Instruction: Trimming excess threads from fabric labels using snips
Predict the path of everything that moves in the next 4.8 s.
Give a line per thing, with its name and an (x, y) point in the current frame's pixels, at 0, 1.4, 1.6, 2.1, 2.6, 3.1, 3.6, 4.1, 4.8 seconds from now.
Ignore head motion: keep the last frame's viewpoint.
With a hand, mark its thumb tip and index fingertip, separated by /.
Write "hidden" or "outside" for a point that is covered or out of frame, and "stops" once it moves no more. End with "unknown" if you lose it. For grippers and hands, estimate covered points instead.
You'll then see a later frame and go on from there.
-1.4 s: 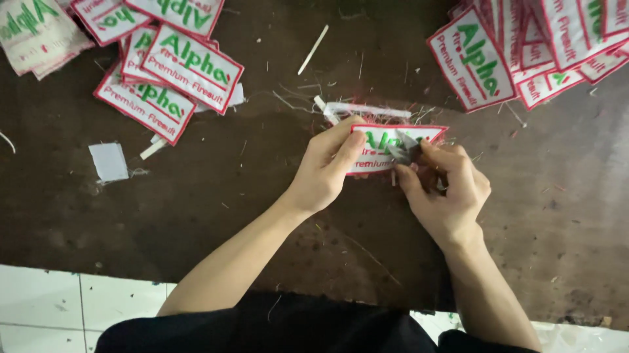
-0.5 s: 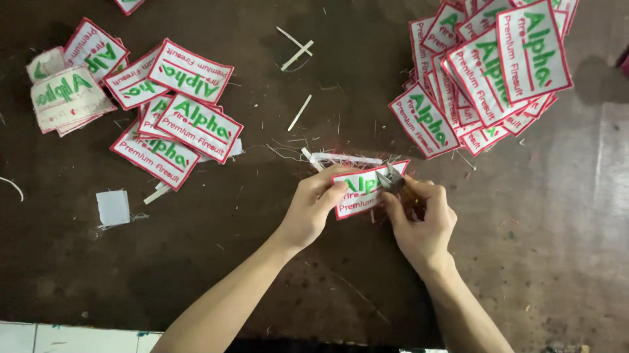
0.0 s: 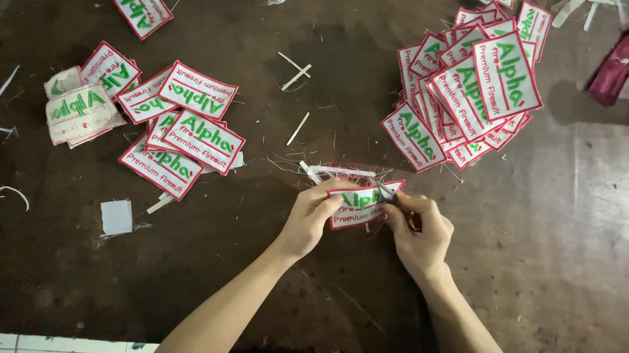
red-bordered white Alpha fabric label: (363, 204) (365, 185) (363, 185) (363, 194) (366, 181) (368, 187) (370, 190) (368, 189) (371, 181)
metal thread snips with yellow handle: (398, 204) (427, 206) (387, 206) (367, 211) (376, 201) (375, 202) (370, 204) (369, 207) (383, 199)
left hand: (346, 199)/(368, 194) (341, 184)/(357, 179) (334, 181)/(355, 175) (338, 189)/(359, 181) (337, 186)/(349, 189) (336, 188)/(349, 197) (340, 194)/(354, 200) (341, 191)/(353, 196) (337, 185)/(356, 180)
right hand: (384, 206)/(402, 197) (410, 208)/(427, 186) (366, 211)/(393, 189) (357, 216)/(372, 198) (367, 208)/(386, 192) (363, 207)/(381, 191) (364, 209)/(378, 198) (360, 215)/(376, 197) (372, 206)/(393, 198)

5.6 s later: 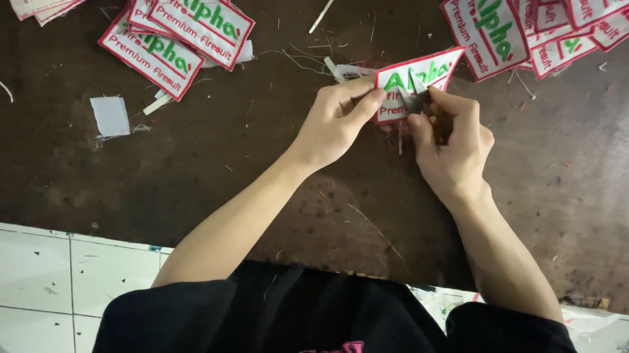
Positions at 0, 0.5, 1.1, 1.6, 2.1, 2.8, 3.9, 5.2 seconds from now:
red-bordered white Alpha fabric label: (414, 86) (422, 80) (424, 77) (416, 82) (421, 78) (416, 83) (411, 105) (419, 94)
metal thread snips with yellow handle: (424, 105) (436, 99) (433, 104) (426, 101) (439, 98) (447, 95) (418, 150) (438, 109)
left hand: (387, 93)/(398, 104) (393, 86)/(407, 87) (392, 90)/(399, 95) (400, 86)/(404, 106) (395, 90)/(406, 85) (391, 97)/(403, 82) (391, 116)/(401, 112) (394, 98)/(404, 103)
right hand: (416, 110)/(440, 91) (417, 110)/(451, 94) (409, 113)/(445, 93) (431, 108)/(438, 93) (423, 105)/(454, 87) (463, 97)/(438, 92) (423, 143)/(410, 133) (419, 114)/(443, 105)

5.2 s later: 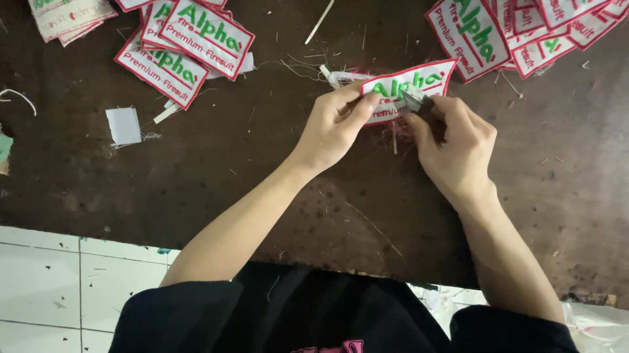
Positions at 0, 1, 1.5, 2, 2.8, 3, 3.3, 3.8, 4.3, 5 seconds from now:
red-bordered white Alpha fabric label: (405, 92) (402, 95) (410, 81) (397, 68) (388, 68) (393, 75) (392, 82) (361, 78) (355, 81) (365, 87)
metal thread snips with yellow handle: (427, 108) (470, 97) (367, 181) (428, 110) (418, 117) (411, 117) (449, 100) (425, 119) (422, 107) (425, 108)
left hand: (381, 96)/(392, 102) (378, 99)/(389, 89) (368, 90)/(390, 76) (352, 78)/(371, 55) (379, 91)/(381, 84) (386, 96)/(382, 81) (393, 107)/(386, 85) (370, 91)/(364, 74) (380, 92)/(373, 76) (384, 99)/(373, 87)
right hand: (409, 113)/(431, 104) (443, 95)/(444, 96) (368, 175)/(363, 156) (410, 117)/(434, 108) (401, 126)/(422, 113) (397, 123)/(416, 115) (422, 110)/(440, 101) (418, 123)/(420, 118) (404, 114)/(428, 105) (412, 111)/(425, 111)

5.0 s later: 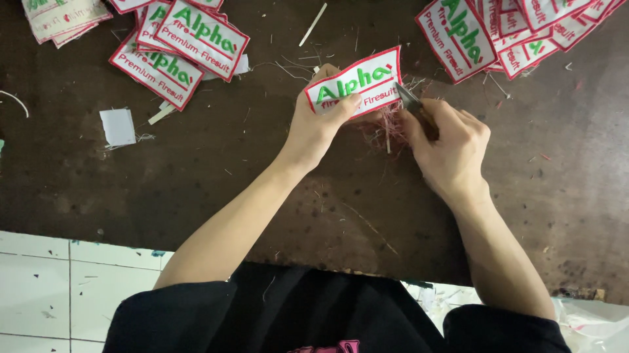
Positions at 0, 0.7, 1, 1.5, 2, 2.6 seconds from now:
red-bordered white Alpha fabric label: (358, 86) (360, 92) (359, 97) stops
left hand: (376, 97)/(366, 86) (364, 99)/(371, 85) (359, 98)/(369, 88) (355, 96)/(367, 92) (360, 97)/(366, 82) (364, 101)/(364, 79)
right hand: (404, 111)/(416, 110) (402, 111)/(421, 97) (399, 113)/(422, 95) (405, 111)/(426, 96) (401, 114)/(422, 97) (403, 115)/(413, 106)

